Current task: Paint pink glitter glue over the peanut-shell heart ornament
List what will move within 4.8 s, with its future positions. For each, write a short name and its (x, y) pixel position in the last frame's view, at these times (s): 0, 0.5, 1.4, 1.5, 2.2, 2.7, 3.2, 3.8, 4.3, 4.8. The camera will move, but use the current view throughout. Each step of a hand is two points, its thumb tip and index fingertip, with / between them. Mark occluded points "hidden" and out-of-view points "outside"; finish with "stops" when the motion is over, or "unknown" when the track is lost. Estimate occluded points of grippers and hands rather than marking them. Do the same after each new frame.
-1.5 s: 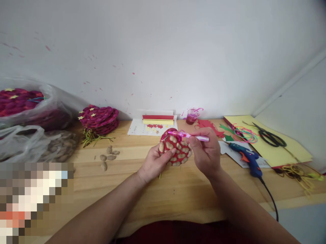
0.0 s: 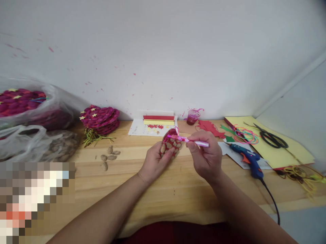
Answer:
red peanut-shell heart ornament: (171, 144) (172, 144) (173, 144) (173, 144) (172, 146) (172, 147) (173, 148) (174, 149) (176, 151) (178, 153)
pink and white paintbrush: (190, 141) (192, 139) (192, 138) (191, 138) (182, 144) (183, 143) (183, 142) (181, 142) (186, 137) (189, 137)
left hand: (174, 149)/(176, 147) (176, 150)/(177, 147) (175, 149)/(177, 147) (175, 149)/(177, 148) (177, 149)/(174, 151) (178, 148)/(176, 149) (178, 148)/(176, 149) (178, 149)/(178, 150) (179, 150)/(179, 151) (181, 151)/(180, 153)
right hand: (190, 142)/(190, 140) (193, 140)/(192, 138) (193, 138)/(193, 137) (193, 138)/(193, 136) (183, 145)/(183, 144) (183, 145)/(183, 143) (184, 143)/(183, 142) (184, 141)/(183, 140) (188, 136)/(188, 137) (189, 135)/(189, 136)

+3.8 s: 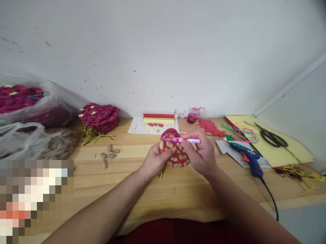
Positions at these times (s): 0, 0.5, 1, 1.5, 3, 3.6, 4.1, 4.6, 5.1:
pink and white paintbrush: (182, 140) (187, 135) (190, 135) (186, 136) (199, 109) (211, 108) (188, 132) (184, 135) (183, 137)
right hand: (185, 139)/(184, 139) (189, 135)/(188, 135) (190, 133)/(190, 134) (189, 134)/(189, 134) (195, 108)/(199, 110) (216, 98)/(216, 108) (190, 127)/(190, 131) (184, 133)/(185, 134) (185, 133)/(185, 134)

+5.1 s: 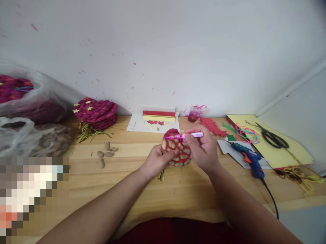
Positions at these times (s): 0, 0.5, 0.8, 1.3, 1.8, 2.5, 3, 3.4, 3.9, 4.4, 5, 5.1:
pink and white paintbrush: (185, 136) (184, 137) (183, 137) (185, 135) (187, 134) (189, 134) (190, 133) (193, 131) stops
left hand: (182, 151)/(181, 151) (183, 151)/(178, 153) (185, 151)/(175, 156) (184, 150)/(173, 157) (182, 150)/(170, 156) (184, 152)/(173, 157) (182, 151)/(172, 157) (184, 153)/(169, 159) stops
right hand: (187, 133)/(187, 133) (186, 135)/(186, 135) (186, 136)/(185, 135) (186, 134)/(187, 134) (188, 133)/(188, 133) (190, 131)/(190, 132) (190, 131)/(190, 132) (194, 128)/(194, 129) (194, 128)/(194, 130) (193, 131)/(193, 131) stops

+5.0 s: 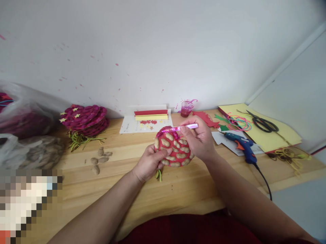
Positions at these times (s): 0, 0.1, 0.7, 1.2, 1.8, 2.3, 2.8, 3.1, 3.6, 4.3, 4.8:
red peanut-shell heart ornament: (174, 147) (174, 147) (174, 147) (174, 147) (174, 147) (169, 145) (169, 144) (169, 143) (169, 142) (168, 140) (167, 139)
pink and white paintbrush: (181, 128) (182, 127) (183, 127) (183, 127) (181, 127) (194, 117) (191, 101) (189, 104) (191, 102) (190, 114) (178, 132)
left hand: (175, 150)/(163, 157) (175, 150)/(162, 157) (175, 150)/(163, 157) (175, 149)/(163, 157) (176, 149)/(163, 157) (174, 146)/(164, 152) (174, 146)/(165, 152) (173, 145)/(164, 152) (173, 144)/(165, 151) (172, 142)/(166, 149) (172, 145)/(171, 144)
right hand: (182, 126)/(183, 126) (182, 126)/(183, 127) (183, 125)/(184, 126) (184, 124)/(184, 125) (183, 125)/(183, 126) (199, 112)/(199, 115) (190, 98)/(193, 100) (185, 102)/(189, 104) (189, 99)/(191, 101) (192, 105)/(194, 110) (179, 131)/(178, 130)

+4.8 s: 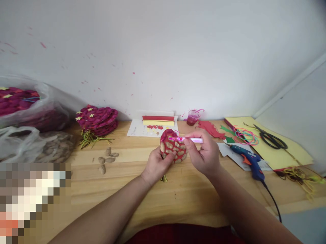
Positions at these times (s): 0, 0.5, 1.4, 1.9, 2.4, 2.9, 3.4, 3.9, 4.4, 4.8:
pink and white paintbrush: (186, 140) (186, 142) (183, 143) (183, 141) (183, 144) (185, 142) (186, 141) (189, 137) (192, 136) (193, 136)
left hand: (178, 152)/(176, 151) (176, 153)/(174, 151) (175, 152)/(174, 151) (175, 150)/(173, 152) (174, 151)/(172, 154) (175, 148)/(173, 148) (176, 148)/(174, 147) (178, 149)/(167, 155) (175, 150)/(163, 157) (175, 150)/(162, 156)
right hand: (186, 140)/(187, 138) (184, 141)/(184, 141) (182, 143)/(182, 144) (183, 142)/(183, 143) (181, 145)/(180, 145) (184, 142)/(184, 142) (184, 141)/(185, 142) (190, 136)/(190, 137) (193, 133)/(193, 135) (193, 134)/(193, 136)

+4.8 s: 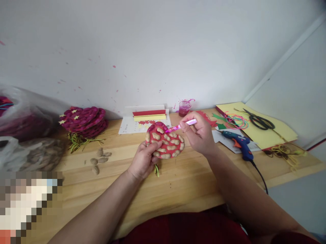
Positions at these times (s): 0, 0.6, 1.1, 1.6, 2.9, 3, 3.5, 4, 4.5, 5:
red peanut-shell heart ornament: (165, 141) (164, 141) (164, 141) (165, 141) (167, 146) (167, 146) (167, 144) (159, 138) (156, 135) (157, 136)
pink and white paintbrush: (181, 126) (180, 125) (180, 126) (181, 125) (183, 128) (183, 128) (181, 127) (177, 132) (176, 128) (178, 127)
left hand: (165, 142)/(154, 150) (165, 142)/(152, 152) (164, 141)/(153, 150) (165, 142)/(153, 151) (168, 149)/(161, 150) (168, 149)/(164, 148) (172, 148)/(165, 154) (171, 146)/(168, 148) (168, 142)/(167, 139) (167, 141)/(169, 133)
right hand: (181, 124)/(182, 126) (181, 122)/(182, 125) (181, 123)/(182, 125) (182, 120)/(183, 124) (182, 123)/(184, 126) (183, 122)/(185, 126) (181, 124)/(182, 127) (175, 133)/(175, 132) (178, 127)/(177, 128) (180, 126)/(179, 126)

